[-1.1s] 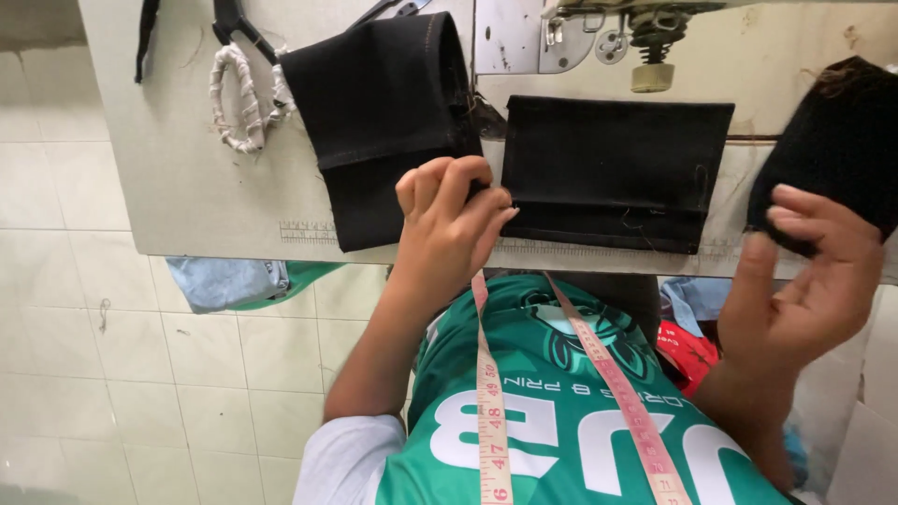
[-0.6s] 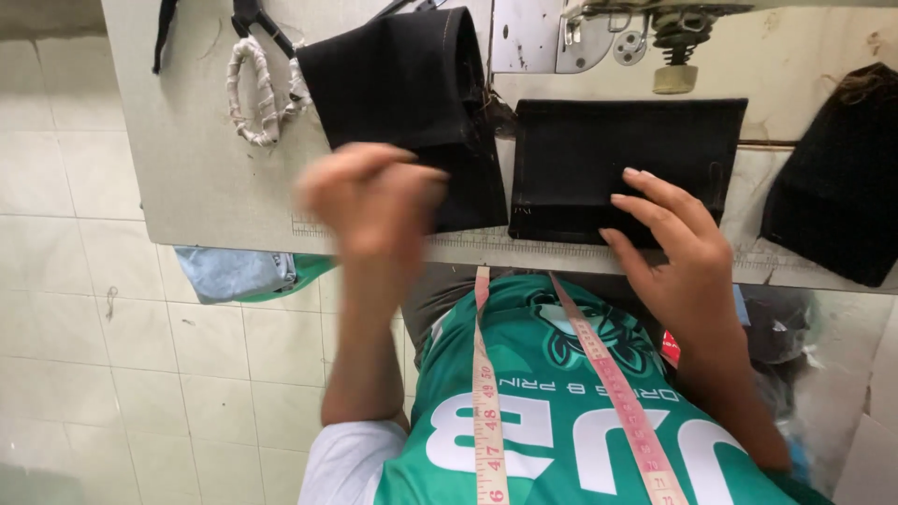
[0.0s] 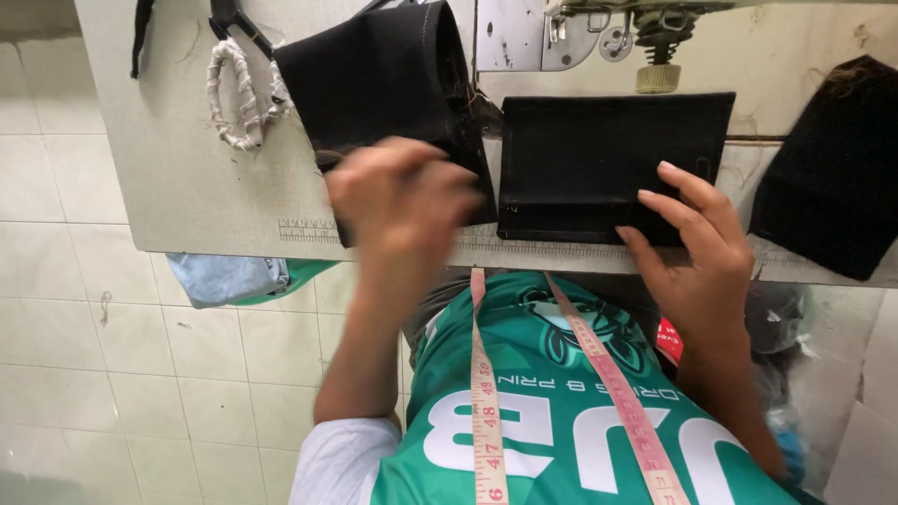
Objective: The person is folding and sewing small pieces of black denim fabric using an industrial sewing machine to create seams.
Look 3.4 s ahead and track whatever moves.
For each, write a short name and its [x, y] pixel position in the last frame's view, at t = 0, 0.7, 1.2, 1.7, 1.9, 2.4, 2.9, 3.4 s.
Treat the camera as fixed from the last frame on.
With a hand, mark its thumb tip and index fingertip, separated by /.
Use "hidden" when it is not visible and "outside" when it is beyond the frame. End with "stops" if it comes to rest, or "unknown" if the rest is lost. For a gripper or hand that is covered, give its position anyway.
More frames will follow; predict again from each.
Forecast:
folded black denim rectangle: [613, 168] [613, 168] [613, 168] [613, 168] [627, 174] [550, 296] [641, 179] [669, 175]
left hand: [462, 183]/[459, 179] [506, 222]/[510, 177] [562, 232]/[579, 184] [564, 231]/[581, 184] [553, 224]/[587, 194] [539, 343]/[566, 322] [401, 165]/[380, 132] [384, 141]/[381, 148]
right hand: [623, 223]/[643, 197] [662, 200]/[662, 206] [663, 217]/[673, 205] [644, 256]/[665, 230] [689, 249]/[699, 258] [663, 323]/[666, 302] [667, 198]/[691, 176] [467, 120]/[465, 125]

